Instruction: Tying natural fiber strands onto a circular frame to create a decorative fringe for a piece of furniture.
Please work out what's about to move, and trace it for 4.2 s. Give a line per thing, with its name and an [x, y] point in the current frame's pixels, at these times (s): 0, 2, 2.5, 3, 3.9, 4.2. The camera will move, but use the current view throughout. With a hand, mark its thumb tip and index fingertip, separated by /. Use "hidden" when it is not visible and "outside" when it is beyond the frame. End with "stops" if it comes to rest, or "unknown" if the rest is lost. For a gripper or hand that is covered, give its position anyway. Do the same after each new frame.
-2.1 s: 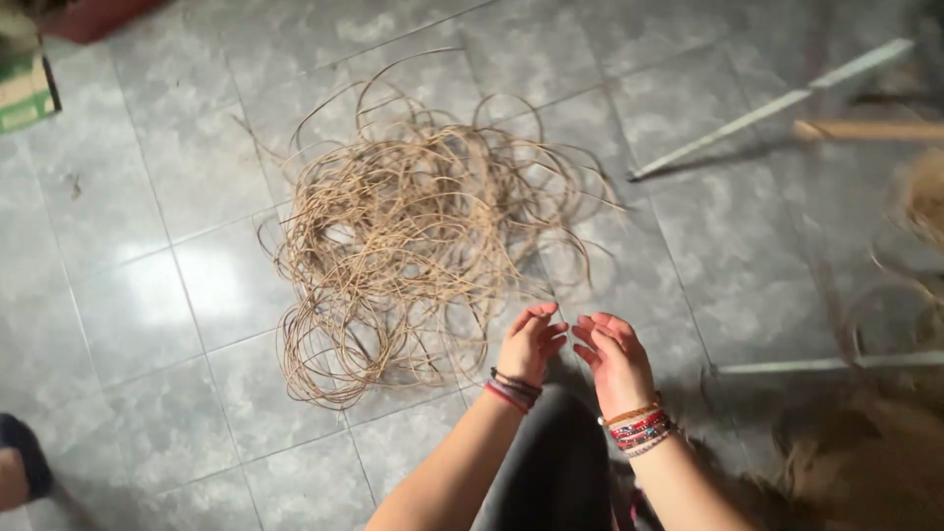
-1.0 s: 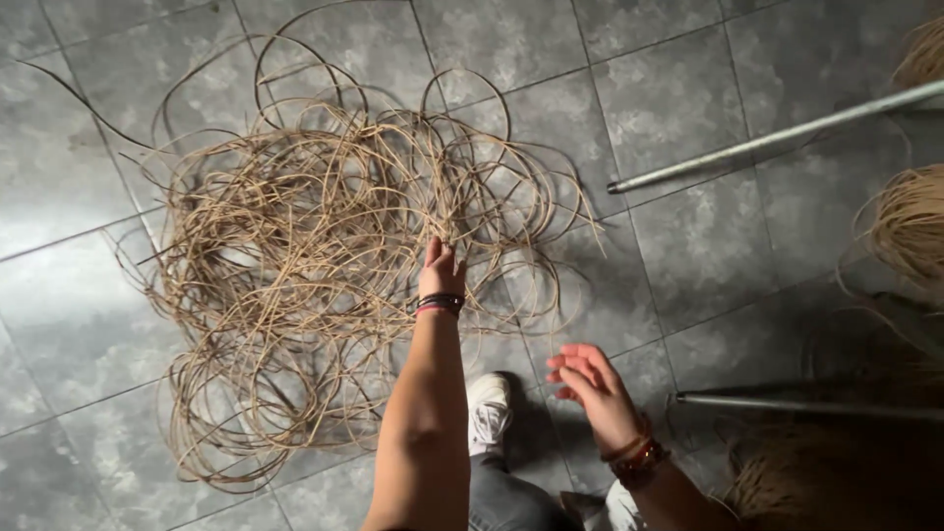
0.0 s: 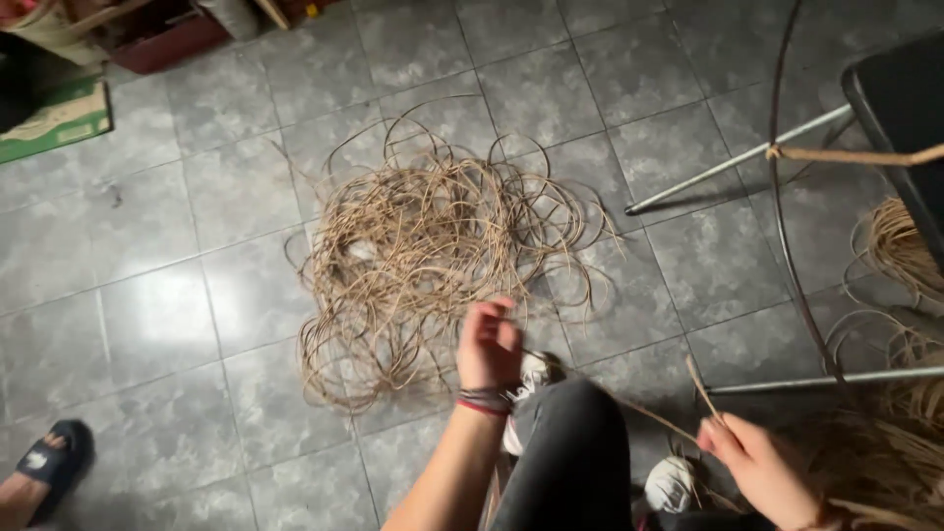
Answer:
tan natural fiber strand: [646, 414] [724, 483] [679, 496] [669, 445] [747, 511] [753, 523]
left hand: [488, 313]/[495, 318] outside [653, 422]/[638, 398] [556, 312]/[568, 320] [768, 504]/[777, 520] [779, 509]/[797, 521]
right hand: [708, 424]/[701, 443] outside/[746, 508] outside/[735, 519] [753, 524]/outside [720, 520]/outside outside

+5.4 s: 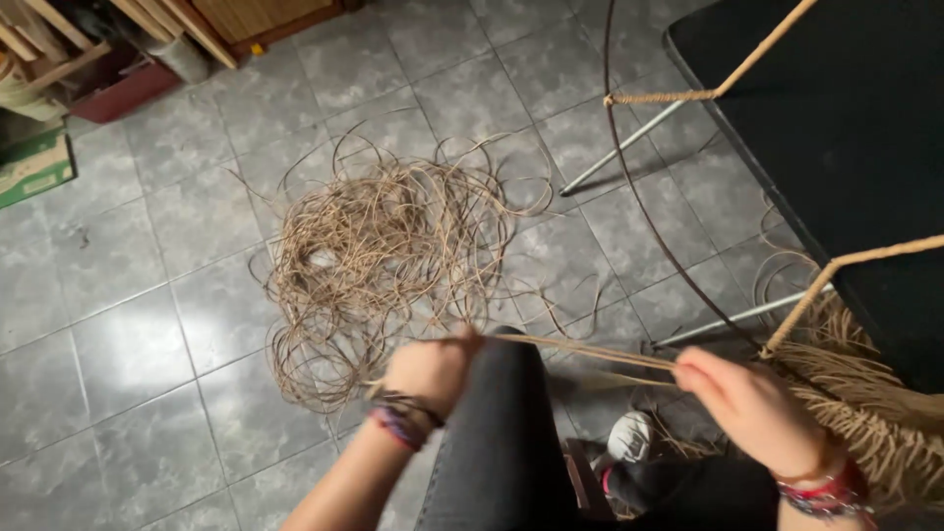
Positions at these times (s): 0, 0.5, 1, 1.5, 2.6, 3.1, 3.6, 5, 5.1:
tan natural fiber strand: [575, 348] [599, 370] [587, 333] [601, 384] [629, 370] [678, 384] [730, 395] [743, 302] [746, 308]
left hand: [469, 352]/[466, 347] [570, 414]/[608, 329] [494, 339]/[512, 320] [602, 396]/[616, 333] [593, 367]/[589, 361] [650, 370]/[641, 369] [732, 418]/[749, 377] [781, 389]/[758, 390] [773, 376]/[744, 378]
right hand: [678, 378]/[673, 380] [615, 376]/[611, 376] [654, 368]/[654, 363] [605, 385]/[612, 383] [663, 394]/[663, 397] [706, 412]/[703, 411] [776, 422]/[768, 407] [736, 433]/[745, 437] [759, 422]/[770, 420]

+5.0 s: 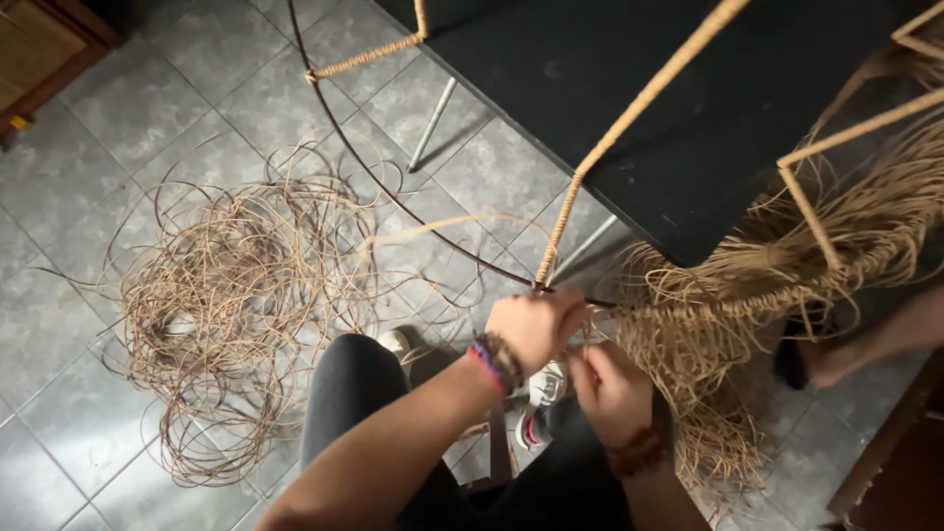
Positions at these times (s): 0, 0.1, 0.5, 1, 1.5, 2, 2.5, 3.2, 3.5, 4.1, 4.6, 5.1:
tan natural fiber strand: [537, 232] [543, 236] [547, 302] [554, 318] [558, 333] [560, 332] [564, 352] [557, 414] [565, 414] [571, 319] [564, 340] [566, 330]
left hand: [585, 305]/[573, 312] [585, 293]/[567, 303] [552, 376]/[552, 346] [541, 402]/[544, 390] [575, 375]/[589, 387] [585, 388]/[580, 387] [525, 464]/[526, 474] [542, 409]/[521, 379] [580, 319]/[582, 326] [582, 228]/[560, 226] [561, 318]/[562, 314] [563, 374]/[567, 364]
right hand: [568, 359]/[580, 359] [581, 343]/[590, 337] [571, 354]/[566, 349] [557, 350]/[563, 347] [570, 338]/[568, 341] [572, 339]/[572, 340] [571, 351]/[574, 348] [585, 352]/[583, 351] [595, 347]/[590, 341] [572, 366]/[567, 375] [555, 376]/[548, 376] [569, 309]/[572, 286]

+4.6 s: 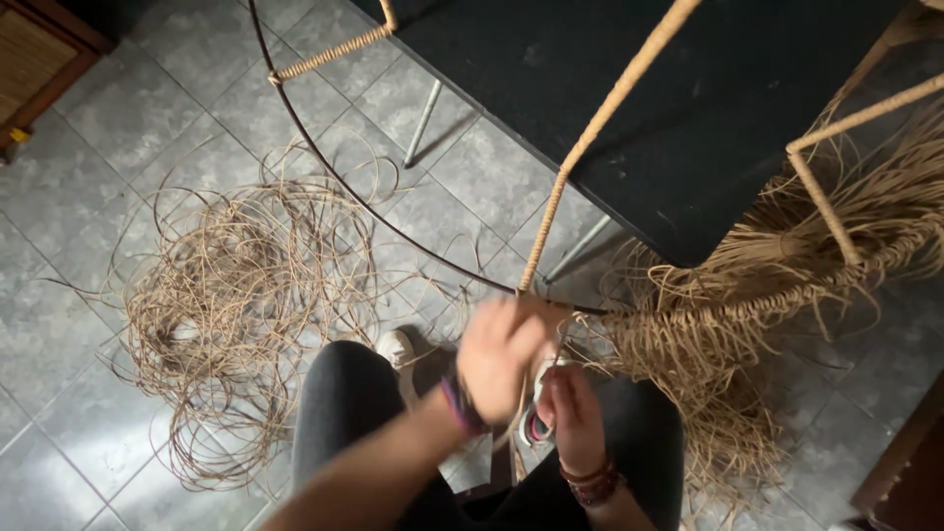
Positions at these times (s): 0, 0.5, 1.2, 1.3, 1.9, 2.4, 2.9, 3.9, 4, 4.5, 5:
tan natural fiber strand: [561, 347] [563, 336] [620, 343] [615, 342] hidden hidden hidden hidden hidden hidden hidden
tan natural fiber strand: hidden hidden hidden hidden [430, 286] [463, 299] [365, 258] [459, 358] [391, 333] [389, 353] [401, 368]
left hand: [552, 330]/[554, 323] [562, 380]/[566, 369] [632, 400]/[647, 367] [612, 394]/[629, 365] [377, 298]/[383, 287] [361, 307]/[372, 293] [346, 283]/[390, 289] [390, 333]/[413, 309] [393, 337]/[412, 342] [431, 398]/[442, 378] [341, 344]/[361, 352]
right hand: [555, 381]/[548, 380] [564, 316]/[567, 291] [615, 370]/[614, 357] [585, 391]/[579, 383] [444, 302]/[447, 292] [463, 275]/[474, 277] [371, 267]/[374, 281] [474, 393]/[493, 428] [474, 416]/[482, 428] [411, 369]/[410, 395] [438, 360]/[416, 346]

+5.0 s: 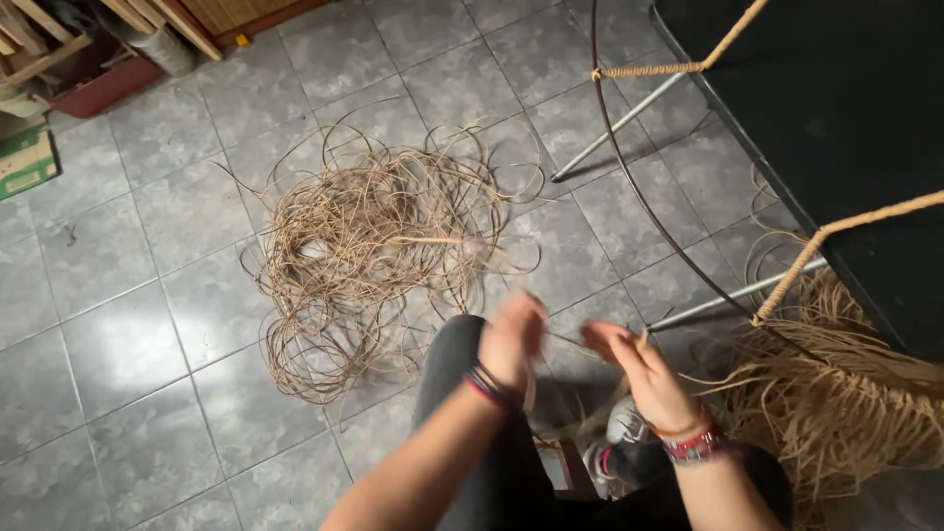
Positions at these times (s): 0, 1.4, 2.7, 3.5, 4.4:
tan natural fiber strand: [568, 342] [626, 375] [673, 412] [693, 400] [698, 416]
left hand: [524, 302]/[538, 316] [625, 280]/[652, 299] [574, 267]/[581, 273] [605, 383]/[647, 319] [636, 421]/[688, 355]
right hand: [612, 347]/[587, 329] [668, 412]/[647, 433] [762, 472]/[760, 500] [771, 479]/[761, 468] [759, 458]/[754, 458]

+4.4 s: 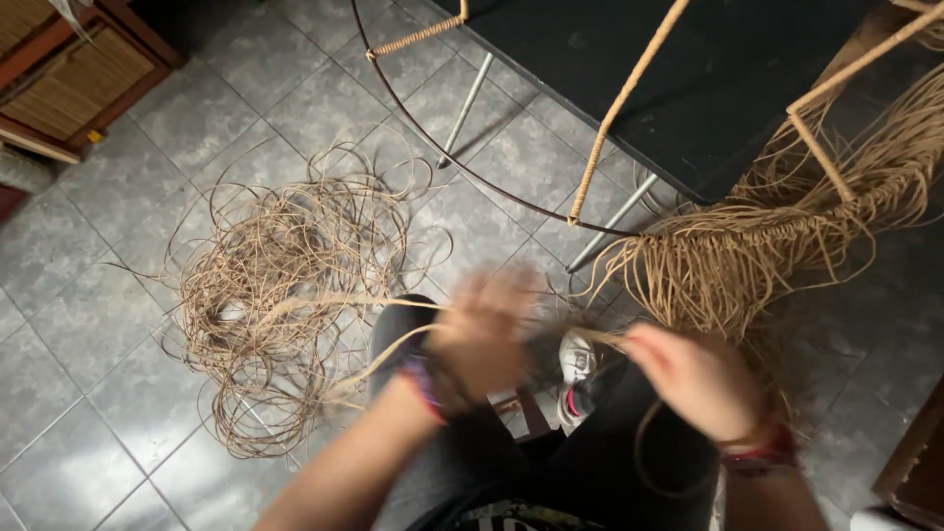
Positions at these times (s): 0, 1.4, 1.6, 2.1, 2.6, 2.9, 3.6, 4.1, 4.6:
tan natural fiber strand: [575, 332] [584, 296] [594, 282] [541, 185] [561, 178] [568, 185] [605, 138] [601, 199] [591, 259]
left hand: [527, 357]/[539, 281] [562, 293]/[545, 295] [585, 277]/[582, 246] [587, 292]/[587, 235] [594, 264]/[593, 243] [607, 253]/[608, 250] [621, 257]/[610, 255] [606, 301]/[607, 259] [577, 323]/[594, 340]
right hand: [635, 348]/[635, 350] [610, 320]/[614, 321] [625, 302]/[615, 299] [619, 226]/[617, 210] [610, 246]/[603, 234] [598, 244]/[603, 235] [607, 294]/[617, 286] [612, 282]/[608, 285] [601, 283]/[605, 279]

